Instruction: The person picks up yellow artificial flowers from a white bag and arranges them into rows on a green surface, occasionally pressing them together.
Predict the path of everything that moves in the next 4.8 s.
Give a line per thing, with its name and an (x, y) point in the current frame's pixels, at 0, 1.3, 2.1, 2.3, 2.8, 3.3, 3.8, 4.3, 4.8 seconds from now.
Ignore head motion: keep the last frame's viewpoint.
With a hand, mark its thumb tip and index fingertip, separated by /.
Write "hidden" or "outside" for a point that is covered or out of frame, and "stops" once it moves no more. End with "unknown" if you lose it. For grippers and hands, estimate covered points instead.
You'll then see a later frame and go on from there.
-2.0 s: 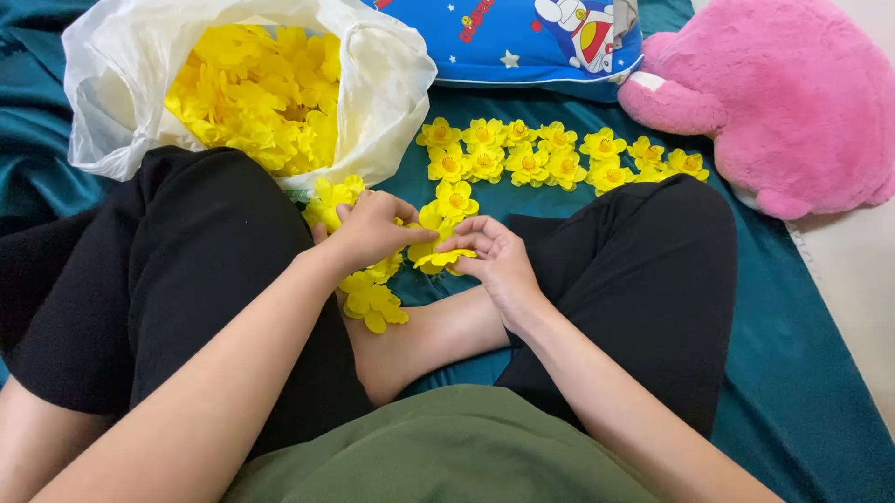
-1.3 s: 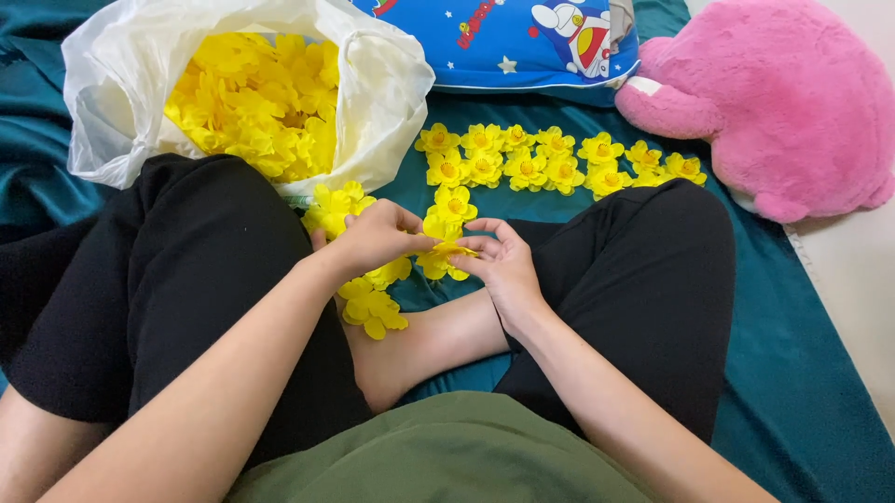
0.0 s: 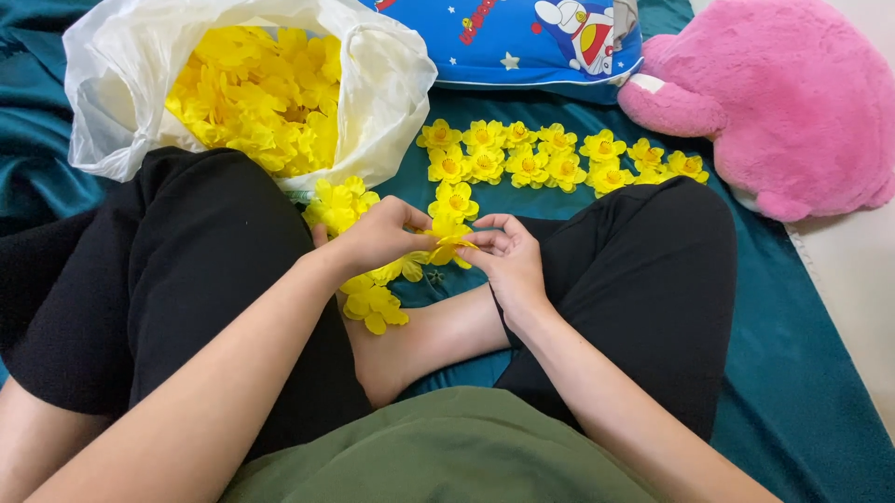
left hand: (444, 243)/(444, 235) (445, 238)/(453, 202) (455, 225)/(439, 198) (455, 220)/(438, 201) (436, 232)/(430, 205) (448, 231)/(435, 203) (443, 203)/(431, 203) (444, 249)/(440, 208) (457, 223)/(443, 207)
right hand: (456, 249)/(471, 222) (461, 239)/(475, 215) (464, 238)/(470, 221) (463, 237)/(469, 220) (468, 228)/(471, 216) stops

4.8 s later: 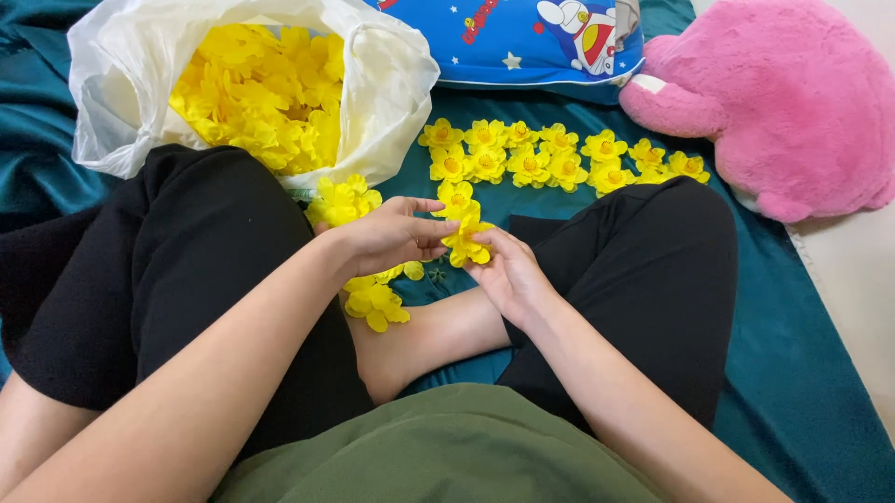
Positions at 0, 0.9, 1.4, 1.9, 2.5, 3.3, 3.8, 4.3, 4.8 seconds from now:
left hand: (459, 223)/(445, 207) (454, 228)/(448, 205) (452, 218)/(434, 192) (440, 216)/(428, 204) (458, 234)/(441, 201) (438, 220)/(426, 199) (456, 246)/(444, 203) (451, 258)/(436, 218) (437, 269)/(432, 216)
right hand: (471, 228)/(475, 218) (476, 228)/(477, 218) (475, 225)/(477, 216) (476, 222)/(477, 217) (472, 226)/(475, 217) (474, 223)/(475, 218) (475, 226)/(476, 221) (467, 234)/(471, 223) (458, 243)/(471, 225)

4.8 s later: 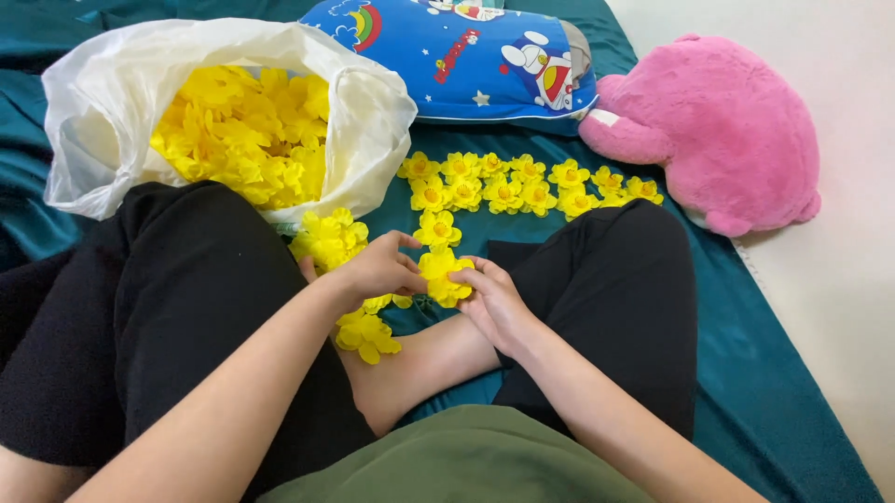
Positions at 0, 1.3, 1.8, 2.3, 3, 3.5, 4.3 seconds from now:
yellow artificial flower: (445, 277) (455, 275) (452, 274) (460, 266) (468, 259) (460, 261) (460, 262)
left hand: (428, 297)/(419, 246) (442, 256)/(415, 239) (436, 256)/(431, 235) (442, 245)/(430, 242) (450, 279)/(449, 241) (443, 264)/(434, 230) (456, 262)/(442, 230)
right hand: (446, 270)/(456, 253) (461, 272)/(468, 255) (459, 271)/(464, 255) (465, 264)/(471, 249) (470, 256)/(474, 246) (468, 260)/(469, 248) (466, 260)/(467, 252)

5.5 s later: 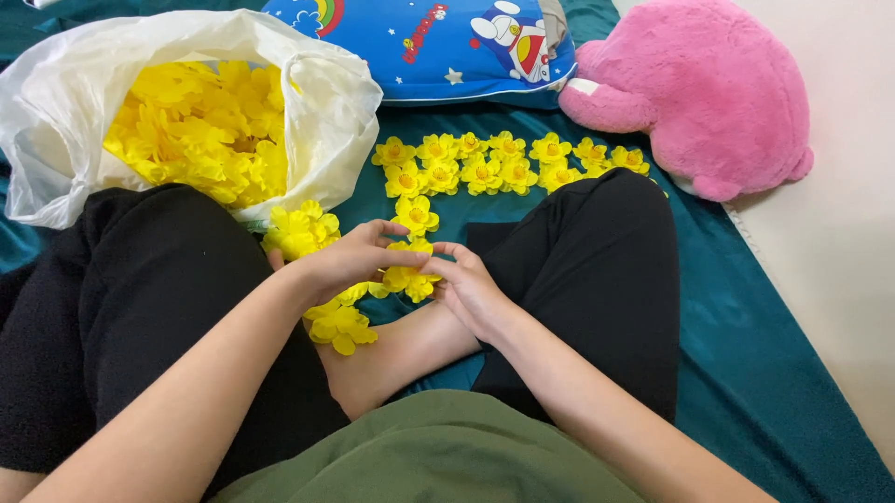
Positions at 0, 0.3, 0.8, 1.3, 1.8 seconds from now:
left hand: (427, 256)/(404, 236) (417, 263)/(403, 234) (413, 263)/(403, 231) (411, 262)/(401, 233) (406, 264)/(398, 237)

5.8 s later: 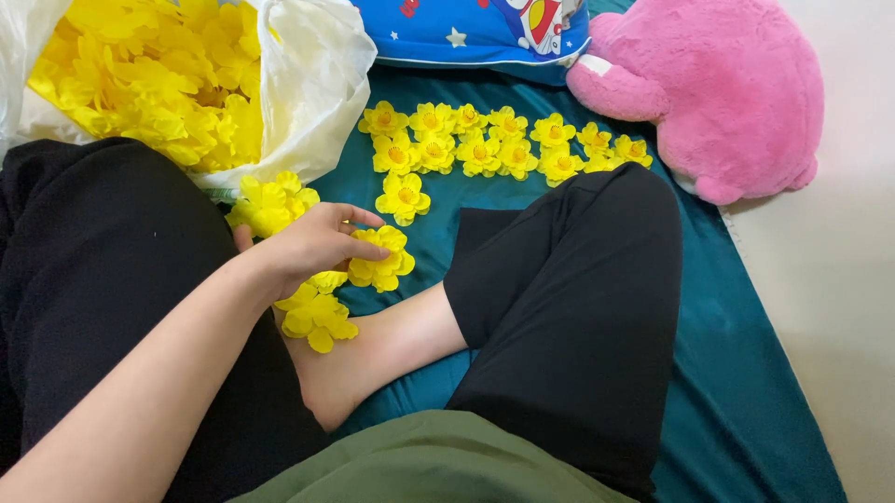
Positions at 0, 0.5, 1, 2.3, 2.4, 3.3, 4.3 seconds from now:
yellow artificial flower: (380, 258) (393, 254) (393, 239) (374, 272) (371, 272) (415, 225) (408, 235)
left hand: (386, 253)/(378, 223) (399, 254)/(391, 224) (388, 246)/(372, 207) (353, 279)/(354, 240) (350, 283)/(351, 243) (345, 282)/(377, 239) (386, 274)/(383, 258)

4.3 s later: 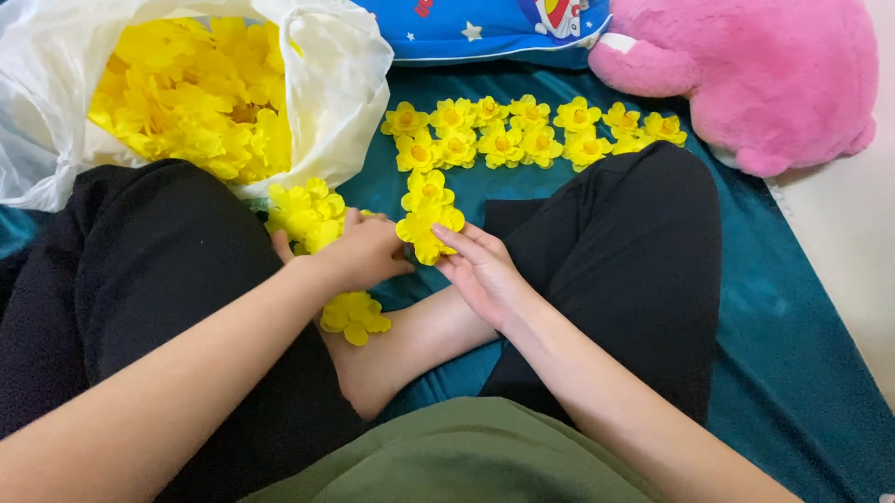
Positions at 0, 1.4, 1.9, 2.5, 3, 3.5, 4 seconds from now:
left hand: (413, 269)/(409, 254) (416, 222)/(425, 208) (420, 232)/(426, 216) (421, 230)/(429, 214) (419, 230)/(427, 216) (423, 212)/(424, 214) (442, 238)/(432, 229)
right hand: (433, 224)/(430, 210) (435, 233)/(445, 204) (436, 242)/(449, 210) stops

